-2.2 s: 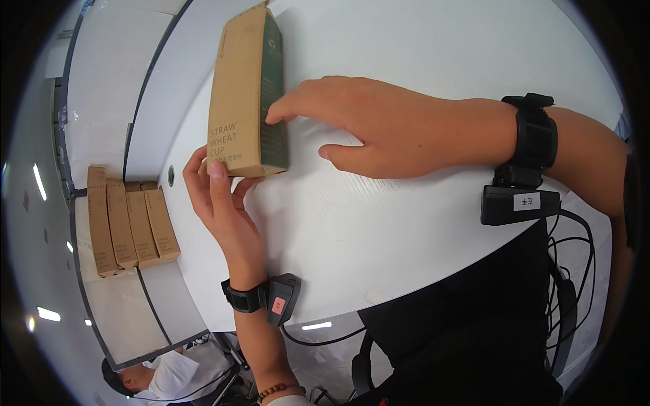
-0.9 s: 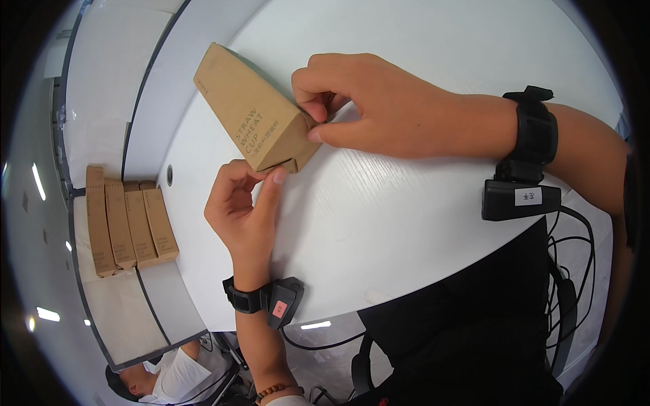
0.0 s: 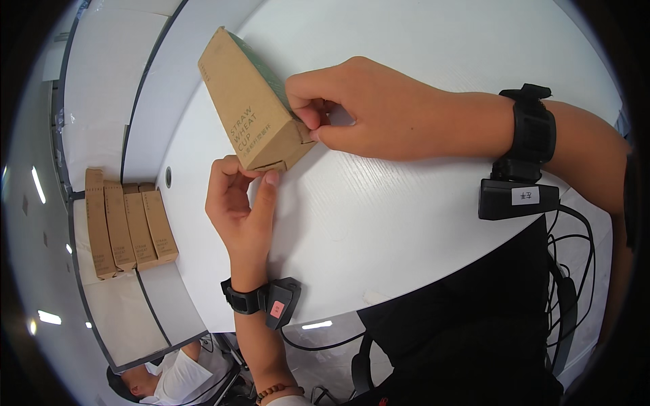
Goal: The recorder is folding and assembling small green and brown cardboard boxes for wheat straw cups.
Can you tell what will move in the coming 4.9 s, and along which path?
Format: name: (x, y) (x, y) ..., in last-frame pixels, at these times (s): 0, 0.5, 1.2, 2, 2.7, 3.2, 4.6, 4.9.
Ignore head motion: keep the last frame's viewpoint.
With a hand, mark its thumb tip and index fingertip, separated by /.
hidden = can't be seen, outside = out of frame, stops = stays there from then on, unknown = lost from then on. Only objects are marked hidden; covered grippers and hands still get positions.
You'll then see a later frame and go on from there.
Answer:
green and brown cardboard box: (253, 103) (253, 98) (253, 91) (236, 89) (152, 149) (79, 239) (81, 238) (83, 236)
left hand: (272, 170)/(257, 167) (270, 169)/(255, 167) (266, 169)/(247, 165) (254, 148)/(203, 134) (182, 189)/(151, 195) (85, 253)/(75, 264) (89, 262)/(83, 275) (99, 256)/(89, 271)
right hand: (328, 126)/(330, 117) (327, 134)/(330, 123) (327, 140)/(326, 133) (335, 150)/(315, 141) (336, 139)/(316, 130) (338, 132)/(326, 128) stops

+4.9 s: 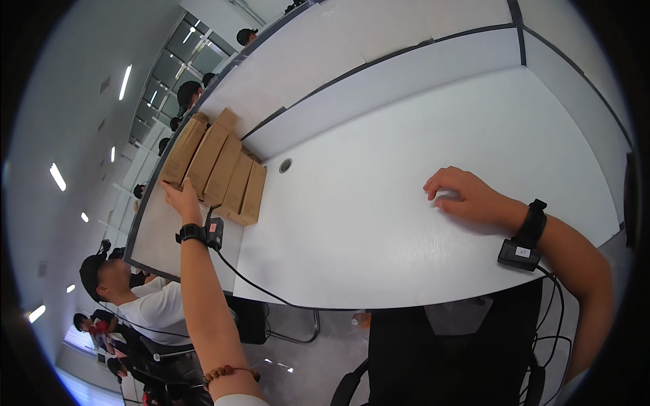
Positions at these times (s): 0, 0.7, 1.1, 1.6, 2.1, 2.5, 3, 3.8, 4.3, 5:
left hand: (184, 175)/(162, 177) (348, 155)/(313, 150) (376, 147)/(360, 134) (366, 150)/(352, 139) (364, 156)/(355, 142) (360, 158)/(353, 147) (364, 161)/(357, 148) (371, 161)/(366, 148) (376, 166)/(370, 153) (352, 172)/(345, 157)
right hand: (441, 201)/(438, 197) (446, 198)/(439, 192) (459, 194)/(443, 184) (415, 141)/(395, 114) outside/(321, 3) outside outside (404, 74)/(424, 88) (420, 142)/(442, 144) (413, 147)/(437, 149)

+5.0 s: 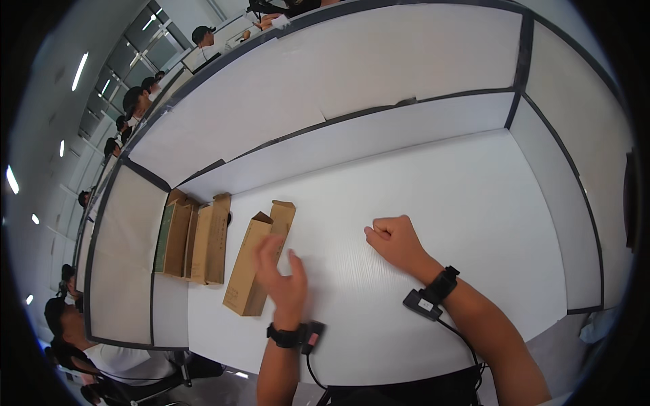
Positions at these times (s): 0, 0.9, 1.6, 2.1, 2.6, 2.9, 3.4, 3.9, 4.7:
green and brown cardboard box: (255, 263) (170, 239) (154, 234) (153, 235) (153, 235) (153, 235) (151, 234) (127, 247) (137, 359)
green and brown cardboard box: (209, 242) (209, 242) (209, 242) (209, 242) (81, 230) (72, 258) hidden hidden hidden
left hand: (299, 255)/(291, 240) (175, 278)/(155, 262) (157, 252)/(129, 246) (196, 270)/(180, 261) (87, 260)/(70, 261) (69, 259)/(55, 249) (152, 255)/(131, 248) (134, 274)/(115, 272) (146, 365)/(135, 365)
right hand: (369, 232)/(396, 238) (368, 223)/(391, 223) (368, 224)/(392, 224) (365, 223)/(390, 224) (364, 223)/(389, 224) (364, 223)/(390, 225) (366, 221)/(392, 224) (367, 219)/(392, 222) (374, 214)/(399, 218)

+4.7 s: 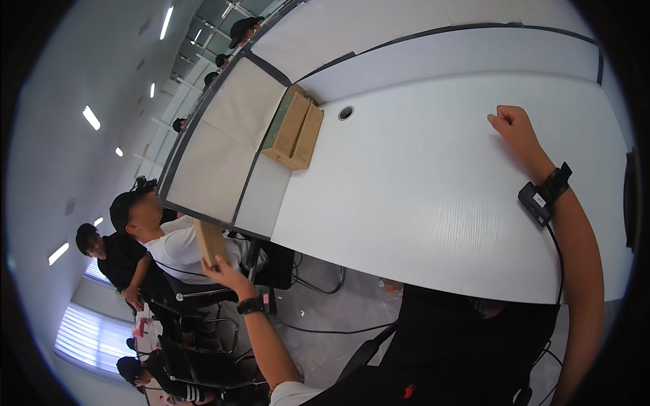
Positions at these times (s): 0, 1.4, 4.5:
left hand: (216, 254)/(203, 254) (471, 115)/(476, 106) (480, 101)/(487, 103)
right hand: (491, 115)/(512, 123) (488, 123)/(504, 134) (417, 129)/(421, 133)

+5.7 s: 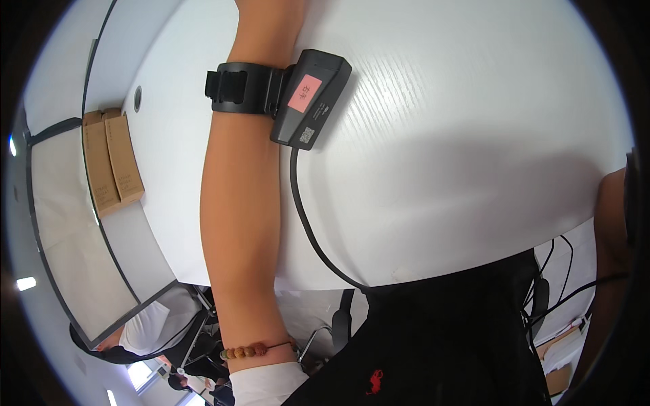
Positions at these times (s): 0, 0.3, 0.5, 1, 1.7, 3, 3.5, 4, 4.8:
green and brown cardboard box: (100, 165) (100, 165) (100, 165) (101, 162) outside (226, 1) (219, 6) (224, 1) outside
left hand: outside outside (98, 120)/(82, 113) (107, 187)/(101, 197) (135, 69)/(155, 61) (246, 46)/(219, 4) (240, 45)/(211, 3) (236, 52)/(205, 8) (220, 64)/(216, 12)
right hand: (168, 16)/(185, 12) outside outside outside unknown

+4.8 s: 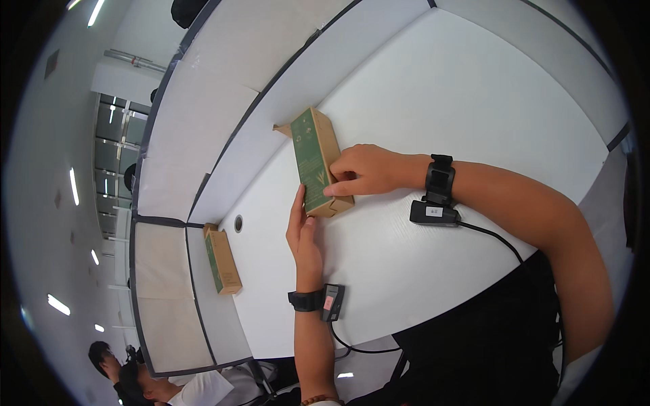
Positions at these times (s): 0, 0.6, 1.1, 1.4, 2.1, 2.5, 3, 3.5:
green and brown cardboard box: (319, 162) (306, 164) (311, 132) (311, 170) (316, 177) (317, 169) (323, 167) (165, 242)
left hand: (308, 217)/(299, 185) (334, 217)/(320, 189) (267, 211)/(248, 206) (267, 207)/(254, 196) (283, 217)/(269, 206) (283, 208)/(272, 195) (329, 200)/(285, 189) (175, 277)/(173, 283)
right hand: (331, 192)/(358, 184) (338, 184)/(321, 141) (354, 78)/(337, 93) (348, 113)/(338, 118) (354, 145)/(322, 111) (350, 136)/(335, 100) (343, 123)/(333, 96) (348, 115)/(339, 98)

